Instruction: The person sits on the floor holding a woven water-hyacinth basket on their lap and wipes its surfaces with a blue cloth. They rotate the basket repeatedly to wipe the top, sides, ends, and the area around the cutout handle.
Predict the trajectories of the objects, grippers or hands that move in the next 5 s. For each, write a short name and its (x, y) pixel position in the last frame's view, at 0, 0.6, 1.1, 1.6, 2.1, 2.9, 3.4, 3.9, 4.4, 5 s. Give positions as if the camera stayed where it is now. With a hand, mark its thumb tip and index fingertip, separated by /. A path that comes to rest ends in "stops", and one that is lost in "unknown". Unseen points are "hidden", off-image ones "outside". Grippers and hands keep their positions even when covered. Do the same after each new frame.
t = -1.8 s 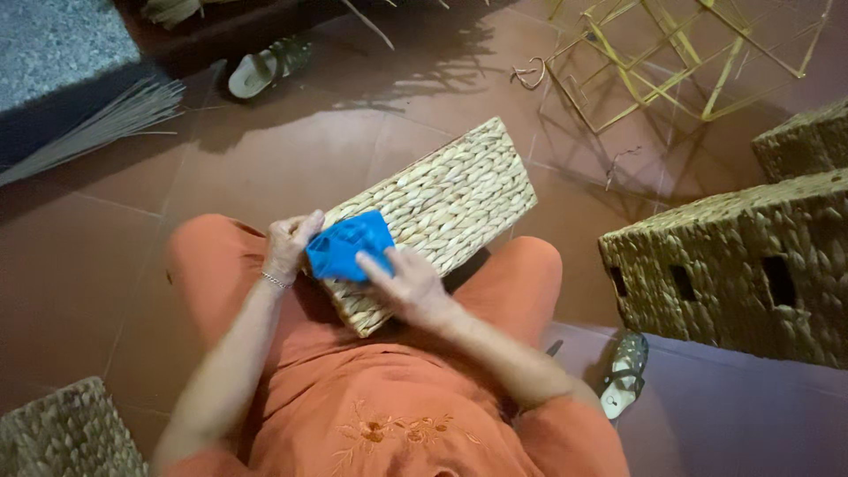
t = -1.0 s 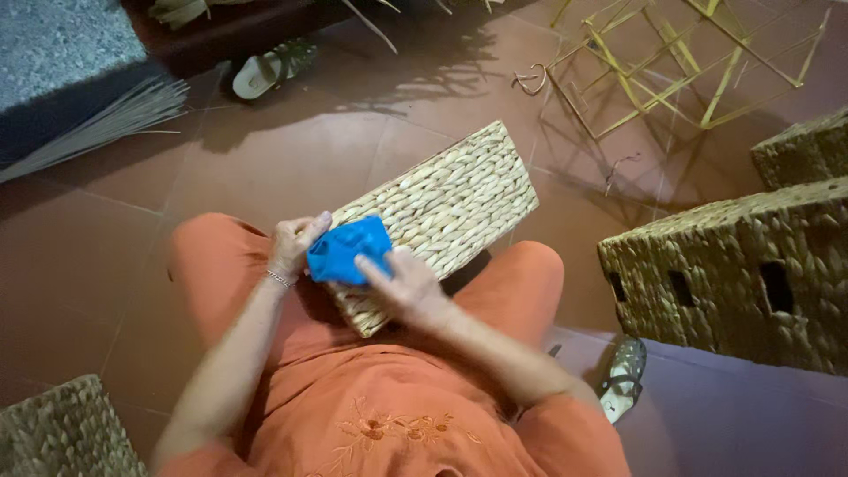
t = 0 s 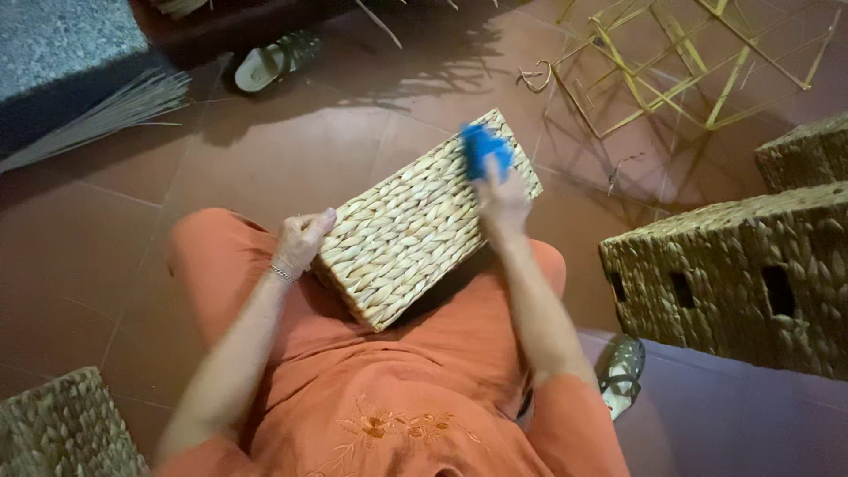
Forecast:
blue cloth: (485, 151) (369, 239) (473, 165) (469, 159) (340, 260) (362, 258) (541, 163) (531, 166) (544, 164) (555, 211)
woven basket with cutout handles: (424, 220) (426, 221) (421, 217) (422, 219) (429, 219) (427, 215) (419, 216) (403, 211) (408, 208) (472, 170)
left hand: (329, 213)/(328, 237) (325, 210)/(328, 227) (322, 207)/(328, 224) (325, 213)/(331, 230) (323, 216)/(327, 229) (325, 211)/(327, 228) (325, 209)/(328, 226) (325, 192)/(321, 196) (371, 175)/(364, 176) (387, 175)/(389, 187)
right hand: (479, 182)/(490, 151) (387, 278)/(382, 249) (457, 198)/(472, 167) (468, 191)/(476, 160) (373, 287)/(356, 261) (391, 284)/(377, 260) (529, 168)/(558, 154) (518, 169)/(530, 163) (534, 176)/(544, 164) (534, 239)/(569, 212)

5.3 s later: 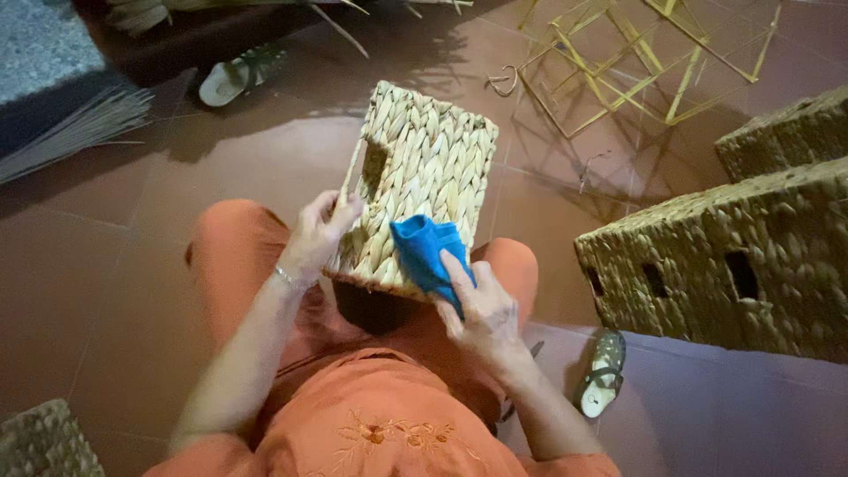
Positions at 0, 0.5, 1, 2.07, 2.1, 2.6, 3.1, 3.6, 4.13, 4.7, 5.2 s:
blue cloth: (429, 256) (415, 165) (371, 255) (440, 91) (442, 85) (386, 240) (416, 182) (448, 82) (398, 175) (388, 273) (456, 146)
left hand: (347, 200)/(360, 202) (353, 215)/(363, 202) (340, 193)/(367, 196) (348, 205)/(372, 212) (347, 206)/(372, 211) (342, 199)/(372, 209) (346, 199)/(371, 208) (346, 202)/(370, 208) (347, 204)/(366, 217) (350, 204)/(355, 230) (348, 206)/(364, 222)
right hand: (440, 299)/(450, 249) (429, 199)/(429, 166) (394, 297)/(379, 268) (437, 137)/(447, 97) (437, 124)/(451, 83) (423, 270)/(400, 244) (434, 225)/(429, 192) (446, 122)/(452, 84) (429, 209)/(412, 179) (421, 309)/(402, 277) (452, 191)/(465, 153)

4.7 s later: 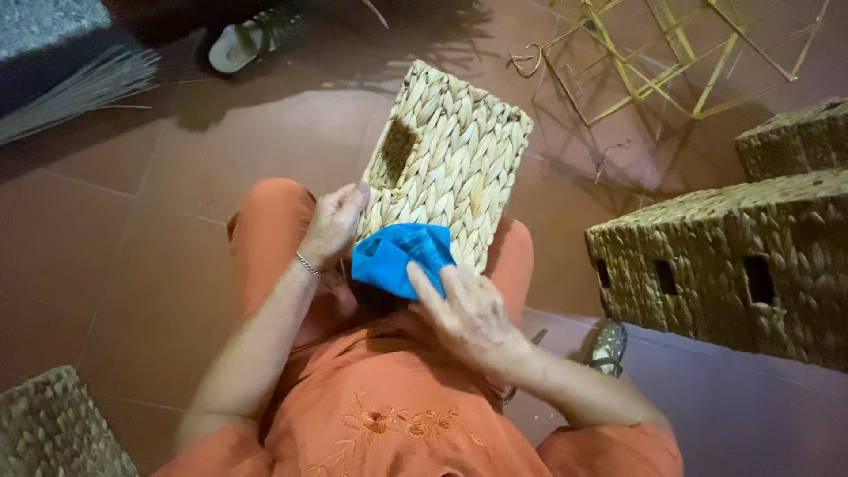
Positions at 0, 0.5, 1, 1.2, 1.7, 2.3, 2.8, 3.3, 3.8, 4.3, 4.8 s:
blue cloth: (401, 258) (478, 129) (503, 108) (556, 85) (534, 141) (469, 128) (442, 120) (443, 114) (450, 109) (463, 108) (481, 106)
woven basket with cutout handles: (443, 172) (434, 179) (433, 169) (441, 152) outside (78, 190) (120, 345) (182, 374) (181, 376) (180, 415) (183, 404)
left hand: (363, 183)/(366, 210) (361, 186)/(375, 202) (387, 178)/(391, 197) (382, 152)/(389, 178) (232, 26)/(278, 49) outside (187, 426)/(188, 394) (260, 449)/(273, 435) (242, 261)/(227, 227) (207, 280)/(196, 255) (249, 305)/(239, 285)
right hand: (433, 296)/(416, 265) (469, 175)/(487, 137) (497, 147)/(511, 117) (552, 108)/(565, 97) (556, 153)/(535, 140) (483, 131)/(473, 132) (454, 118)/(450, 123) (454, 112)/(454, 119) (460, 108)/(459, 117) (472, 105)/(473, 117) (488, 106)/(490, 117)

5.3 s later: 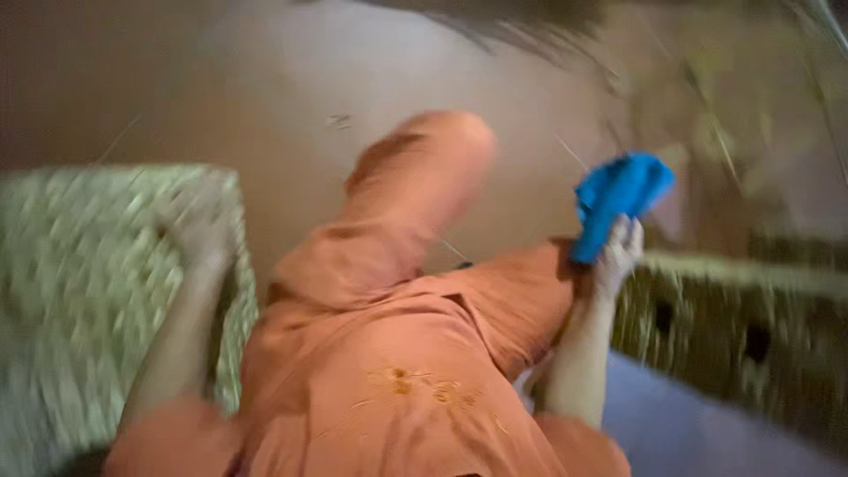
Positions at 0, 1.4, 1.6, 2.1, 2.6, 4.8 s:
blue cloth: (620, 197) (708, 415) (752, 454) (596, 338) (470, 250) (605, 196)
woven basket with cutout handles: (788, 338) (745, 425) (783, 456) (695, 325) (585, 211) (477, 175)
left hand: (226, 224)/(220, 200) (519, 215)/(525, 211) (542, 224)/(537, 221) (601, 218)/(594, 226) (438, 171)/(435, 155) (468, 148)/(474, 143)
right hand: (624, 220)/(620, 213) (699, 404)/(703, 392) (732, 427)/(734, 413) (567, 333)/(624, 337) (450, 288)/(503, 255) (563, 183)/(600, 166)

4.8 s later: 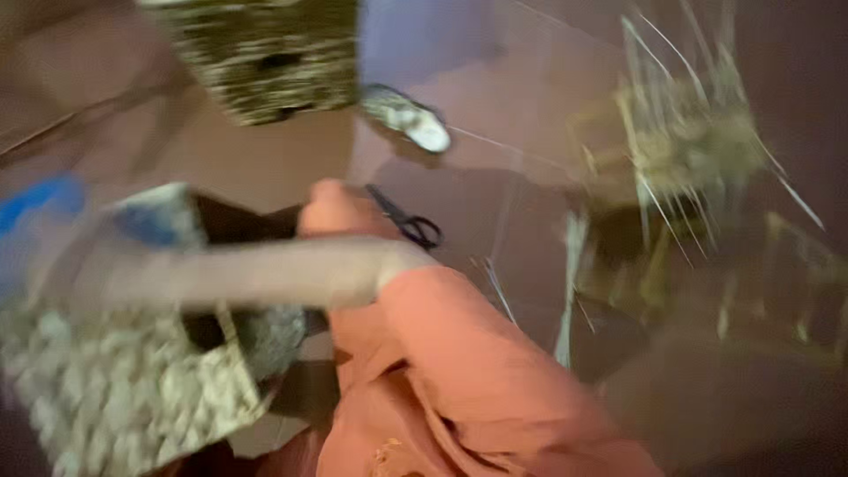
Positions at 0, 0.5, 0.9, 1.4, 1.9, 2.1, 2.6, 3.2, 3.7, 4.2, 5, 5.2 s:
blue cloth: (37, 219) (129, 243) (98, 235) (54, 223) outside (2, 232) outside outside (83, 391) (49, 339) (75, 354) outside
woven basket with cutout handles: (139, 338) (168, 333) (159, 317) (145, 330) (175, 293) (177, 280) (180, 275) (181, 275) (167, 243) (164, 249) (133, 221) (146, 248)
left hand: (90, 403)/(90, 379) (97, 388)/(106, 362) (88, 392)/(102, 363) (81, 401)/(101, 368) (80, 411)/(104, 371) (85, 400)/(111, 361) (81, 391)/(112, 354) (79, 391)/(111, 354) (88, 376)/(122, 340) (87, 374)/(113, 346) (68, 322)/(102, 305) (48, 319)/(90, 298)
right hand: (60, 277)/outside (94, 277)/(40, 258) unknown

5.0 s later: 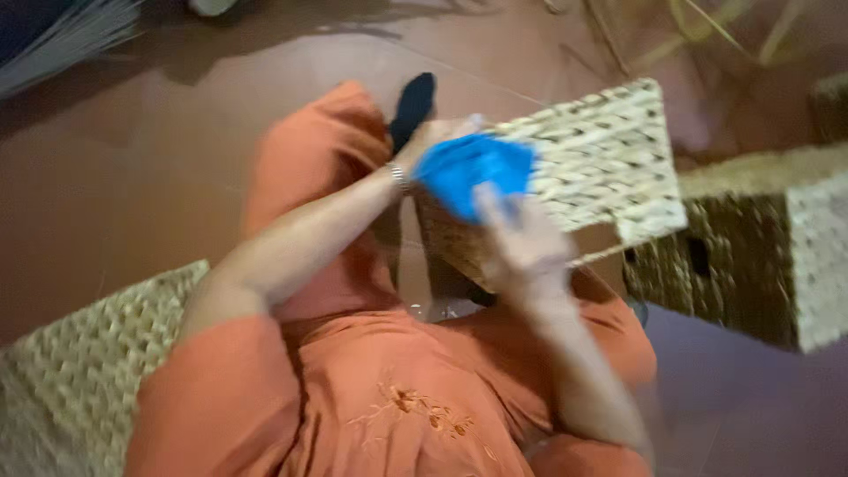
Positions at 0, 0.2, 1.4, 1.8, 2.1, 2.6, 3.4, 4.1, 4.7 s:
blue cloth: (476, 174) (646, 107) (558, 193) (535, 188) (502, 153) (451, 173) (407, 164) (471, 150) (611, 158)
woven basket with cutout handles: (556, 192) (530, 196) (428, 251) (484, 209) (460, 192) (470, 188) (496, 168) (481, 185) (469, 189)
left hand: (476, 135)/(475, 146) (482, 122)/(484, 139) (317, 165)/(342, 169) (347, 139)/(366, 144) (329, 148)/(354, 153) (352, 144)/(382, 142) (381, 152)/(353, 136) (355, 167)/(355, 148) (343, 173)/(352, 155)
right hand: (506, 218)/(498, 182) (624, 160)/(648, 121) (543, 216)/(567, 190) (508, 225)/(553, 188) (501, 200)/(521, 164) (461, 219)/(473, 184) (424, 204)/(429, 161) (476, 198)/(480, 173) (581, 173)/(610, 152)

